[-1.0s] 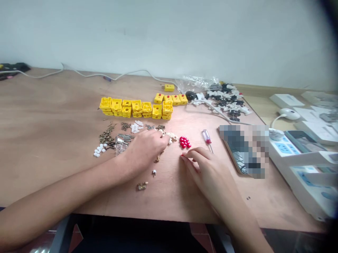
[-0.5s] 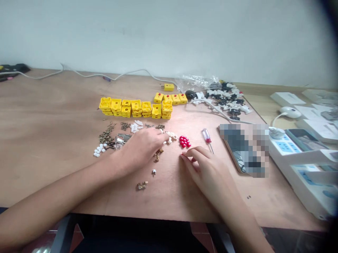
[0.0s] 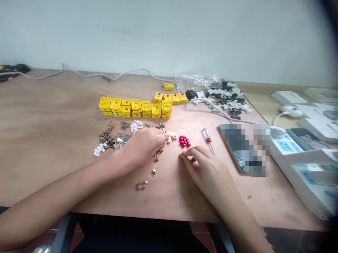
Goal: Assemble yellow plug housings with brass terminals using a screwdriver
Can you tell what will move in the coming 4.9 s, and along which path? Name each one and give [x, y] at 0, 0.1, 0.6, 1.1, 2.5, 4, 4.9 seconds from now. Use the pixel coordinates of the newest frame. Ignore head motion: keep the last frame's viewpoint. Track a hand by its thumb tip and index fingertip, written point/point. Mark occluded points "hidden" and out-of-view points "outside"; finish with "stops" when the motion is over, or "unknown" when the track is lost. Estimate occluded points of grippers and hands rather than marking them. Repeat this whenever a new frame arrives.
red push button: [183, 154] [183, 154] [179, 158] [135, 184] [136, 185] hidden hidden
white plastic switch body: [166, 141] [166, 141] [130, 183] [132, 184] [136, 185] stops
small black and white switch insert: [154, 171] [154, 171] [154, 171] hidden [153, 171] [134, 186] [134, 186]
left hand: [164, 141]/[164, 144] [165, 143]/[165, 143] [128, 186]/[126, 186] [132, 190]/[129, 190] [138, 187]/[138, 180] [134, 186]/[138, 179] [137, 188]/[137, 180]
right hand: [184, 155]/[184, 159] [184, 155]/[183, 158] [180, 163]/[176, 162] [142, 186]/[133, 188] [158, 173]/[153, 171] [147, 187]/[136, 180] [147, 186]/[139, 187]

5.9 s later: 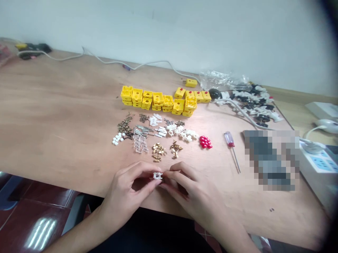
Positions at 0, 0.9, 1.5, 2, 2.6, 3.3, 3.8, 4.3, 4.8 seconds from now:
red push button: hidden hidden hidden hidden [155, 179] [161, 169] [164, 173] [162, 172] [161, 176]
white plastic switch body: [157, 176] [158, 178] [159, 181] [159, 182] [158, 181] [161, 177] [162, 180] stops
switch base with brass contacts: [165, 179] [170, 178] [163, 184] [161, 184] hidden hidden hidden hidden [162, 186]
left hand: [158, 179]/[162, 174] [156, 182]/[163, 174] [154, 182]/[164, 172] [153, 182]/[166, 175] [153, 179]/[162, 174] [155, 178]/[160, 174] [157, 184]/[164, 180] [156, 183]/[162, 180] [157, 187]/[162, 188]
right hand: [165, 182]/[162, 178] [174, 178]/[165, 172] [165, 186]/[163, 183] [166, 184]/[159, 184] [166, 183]/[156, 186] [172, 179]/[159, 183] [168, 183]/[164, 182] [167, 184]/[164, 184] [170, 182]/[161, 184]

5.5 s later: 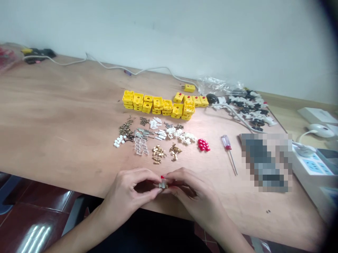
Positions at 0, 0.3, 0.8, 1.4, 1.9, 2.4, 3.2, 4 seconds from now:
white plastic switch body: [163, 185] [165, 187] [186, 186] [191, 187] [191, 186] [176, 184] [166, 182] hidden
switch base with brass contacts: [163, 187] [165, 188] [185, 187] [190, 186] [189, 185] hidden hidden hidden
yellow plug housing half: [189, 108] [189, 108] [189, 108] [190, 104] [172, 161] [164, 184] [163, 184] [160, 181]
left hand: [157, 188]/[162, 188] [160, 189]/[165, 187] [189, 125]/[192, 123] [188, 112]/[193, 97] [177, 164]/[178, 147] [165, 189]/[164, 180] [162, 190]/[166, 181] [163, 186]/[167, 178]
right hand: [170, 184]/[163, 182] [165, 192]/[162, 183] [193, 188]/[189, 193] [196, 188]/[189, 190] [195, 188]/[189, 187] [185, 189]/[177, 187] [175, 186]/[165, 192] [179, 151]/[172, 150]

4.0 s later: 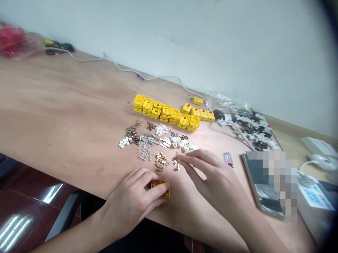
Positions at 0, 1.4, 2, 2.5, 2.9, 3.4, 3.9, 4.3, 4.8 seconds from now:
brass terminal: [176, 160] [173, 190] [172, 192] [171, 193] [169, 193] [169, 192] hidden hidden hidden
left hand: [163, 195]/[169, 187] [162, 192]/[166, 189] [163, 193]/[166, 190] [163, 193]/[166, 191] [162, 192]/[165, 192] [162, 192]/[164, 193] [144, 149]/[150, 147] [138, 136]/[142, 138] [137, 136]/[141, 140]
right hand: [184, 162]/[177, 159] [180, 193]/[173, 193] [181, 196]/[170, 195] [181, 199]/[168, 197] [180, 198]/[166, 195] [180, 198]/[167, 195] [184, 196]/[171, 192] [182, 195]/[170, 192] [182, 195]/[169, 191]

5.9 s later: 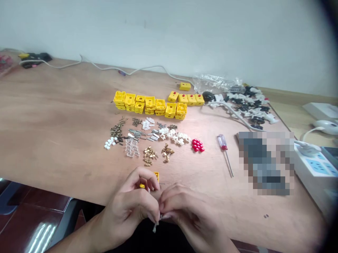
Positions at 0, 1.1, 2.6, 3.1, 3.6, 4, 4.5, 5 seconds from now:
small indicator lamp with wire leads: [155, 226] [160, 185] hidden hidden hidden hidden hidden hidden
left hand: [153, 203]/[156, 217] [147, 190]/[153, 178] [114, 138]/[120, 133] [113, 132]/[123, 135] [120, 135]/[122, 137] [126, 171]/[135, 168] [133, 174]/[139, 176] [140, 176]/[148, 178]
right hand: [167, 209]/[159, 216] [171, 181]/[160, 182] [172, 180]/[163, 183] [172, 181]/[162, 183] stops

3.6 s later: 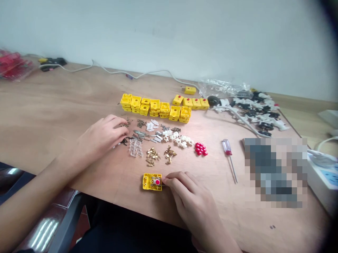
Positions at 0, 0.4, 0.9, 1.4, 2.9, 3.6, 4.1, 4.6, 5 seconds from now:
left hand: [125, 135]/[126, 137] [129, 169]/[138, 167] [136, 172]/[141, 175] [142, 175]/[150, 177] [147, 178]/[155, 174] [148, 175]/[155, 166] [145, 179]/[150, 178] [147, 179]/[152, 178] [147, 180]/[155, 178]

